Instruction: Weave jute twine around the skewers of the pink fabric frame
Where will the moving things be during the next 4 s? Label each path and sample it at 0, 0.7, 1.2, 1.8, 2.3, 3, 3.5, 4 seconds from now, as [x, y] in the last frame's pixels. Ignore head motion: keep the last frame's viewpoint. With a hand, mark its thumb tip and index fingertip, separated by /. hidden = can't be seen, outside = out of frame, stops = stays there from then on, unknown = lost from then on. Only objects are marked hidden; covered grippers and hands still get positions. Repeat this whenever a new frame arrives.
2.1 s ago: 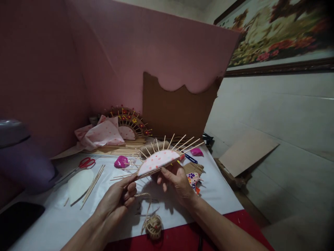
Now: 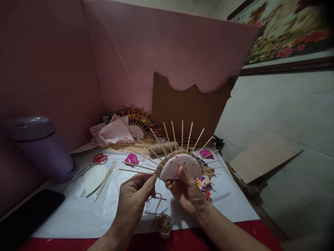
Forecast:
pink fabric semicircle frame with skewers: [180, 167] [181, 168] [180, 167] [179, 168] [178, 169] [166, 170] [158, 175] [153, 168]
small ball of jute twine: [164, 225] [164, 225] [164, 225] [164, 225] [164, 225] [164, 225] [180, 215] [179, 210]
left hand: [158, 177]/[157, 183] [155, 175]/[152, 182] [153, 174]/[155, 176] [153, 172]/[155, 184] [152, 170]/[152, 180] [143, 165]/[146, 170] [136, 156]/[137, 164] [140, 147]/[139, 153]
right hand: [180, 168]/[173, 169] [178, 170]/[169, 173] [179, 167]/[169, 169] [180, 169]/[166, 172] [174, 171]/[166, 174] [157, 185]/[155, 188] [163, 168]/[167, 183] [157, 156]/[160, 169]

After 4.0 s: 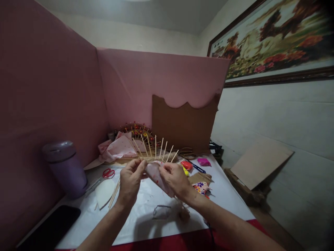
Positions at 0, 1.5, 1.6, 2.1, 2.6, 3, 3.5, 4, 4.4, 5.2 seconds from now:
pink fabric semicircle frame with skewers: [159, 176] [163, 219] [163, 220] [162, 220] [168, 218] [165, 218] [162, 220] [163, 220] [164, 221] [164, 223]
small ball of jute twine: [183, 214] hidden hidden hidden hidden hidden hidden hidden hidden [181, 206]
left hand: [147, 160]/[147, 164] [164, 181]/[161, 185] [164, 187]/[162, 184] [163, 182]/[162, 181] [168, 186]/[167, 183] [165, 184]/[165, 183] [163, 183]/[163, 187] [163, 183]/[164, 188] [164, 184]/[163, 191] [163, 183]/[160, 191]
right hand: [161, 167]/[164, 177] [163, 185]/[165, 186] [163, 184]/[165, 186] [163, 183]/[165, 187] [166, 182]/[167, 184] [166, 184]/[163, 186] [166, 186]/[165, 189] [167, 188]/[164, 191] [168, 188]/[167, 191] [184, 175]/[181, 174]

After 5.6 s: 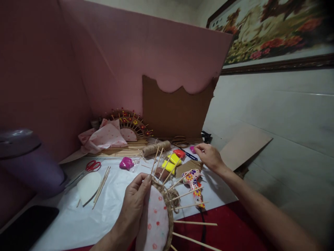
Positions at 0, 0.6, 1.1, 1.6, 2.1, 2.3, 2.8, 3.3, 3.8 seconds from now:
pink fabric semicircle frame with skewers: [156, 220] [155, 217] [153, 215] [150, 213] [145, 217] stops
dark blue thread snips: [190, 155] [185, 152] [205, 138] [190, 158] [152, 212] [150, 213] [150, 211] [151, 208] [151, 206]
left hand: [153, 177]/[151, 186] [151, 177]/[149, 185] [148, 174]/[145, 182] [143, 175]/[141, 183] [143, 182]/[142, 187] [142, 182]/[141, 186] [143, 183]/[143, 188] [144, 182]/[144, 187] [143, 183]/[146, 186]
right hand: [197, 148]/[194, 151] [185, 155]/[186, 151] [204, 140]/[205, 143] unknown

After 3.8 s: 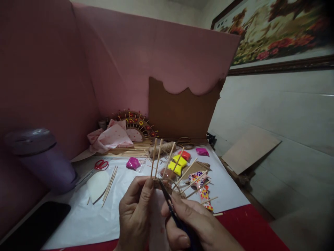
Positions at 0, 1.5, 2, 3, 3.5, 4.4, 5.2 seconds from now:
pink fabric semicircle frame with skewers: [158, 218] [160, 218] [162, 215] [166, 222] [167, 224] [165, 226] [162, 225]
dark blue thread snips: [170, 204] [173, 199] [204, 155] hidden hidden [193, 158] [193, 158]
left hand: [155, 182]/[157, 185] [158, 182]/[158, 186] [155, 175]/[152, 179] [163, 180]/[163, 189] [163, 180]/[164, 190] [165, 179]/[163, 190] [164, 179]/[158, 182]
right hand: [172, 188]/[163, 211] [173, 184]/[171, 212] [203, 156]/[203, 154] [165, 180]/[171, 182] [175, 158]/[175, 159] [169, 184]/[167, 178] [164, 186]/[166, 183]

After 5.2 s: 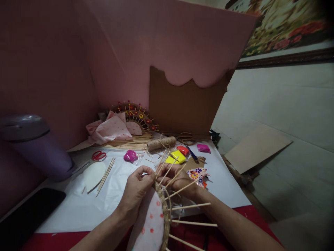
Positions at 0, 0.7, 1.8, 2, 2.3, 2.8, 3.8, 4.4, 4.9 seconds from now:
pink fabric semicircle frame with skewers: [152, 220] [153, 221] [158, 220] [159, 218] [160, 217] [159, 219] [150, 215] [145, 214] [144, 215]
left hand: [158, 173]/[152, 177] [161, 175]/[155, 179] [166, 184]/[160, 182] [167, 187]/[162, 179] [166, 187]/[159, 178] [165, 185]/[164, 183] [164, 178]/[159, 174] [164, 183]/[163, 183] [168, 183]/[167, 197]
right hand: [157, 180]/[160, 178] [159, 183]/[161, 182] [164, 184]/[166, 185] [166, 184]/[166, 184] [167, 186]/[166, 184] [168, 186]/[166, 186] [166, 178]/[163, 178] [168, 179]/[169, 179] [165, 179]/[164, 183]

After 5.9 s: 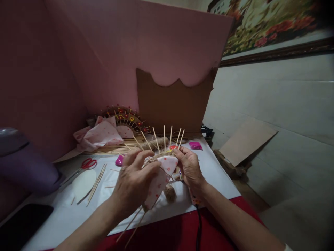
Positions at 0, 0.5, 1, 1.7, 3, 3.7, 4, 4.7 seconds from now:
pink fabric semicircle frame with skewers: [158, 177] [175, 147] [144, 163] [136, 161] [130, 154] [127, 161] [130, 163] [130, 163]
left hand: [151, 169]/[160, 167] [138, 202]/[144, 208] [164, 160]/[168, 161] [158, 166]/[161, 167] [147, 161]/[147, 163] [145, 171]/[147, 175] [148, 174]/[150, 177] [150, 178]/[150, 179]
right hand: [174, 150]/[174, 153] [196, 138]/[196, 144] [175, 156]/[173, 155] [164, 166]/[170, 166] [181, 155]/[177, 160] [170, 165]/[166, 166] [154, 182]/[152, 181] [153, 182]/[157, 181]

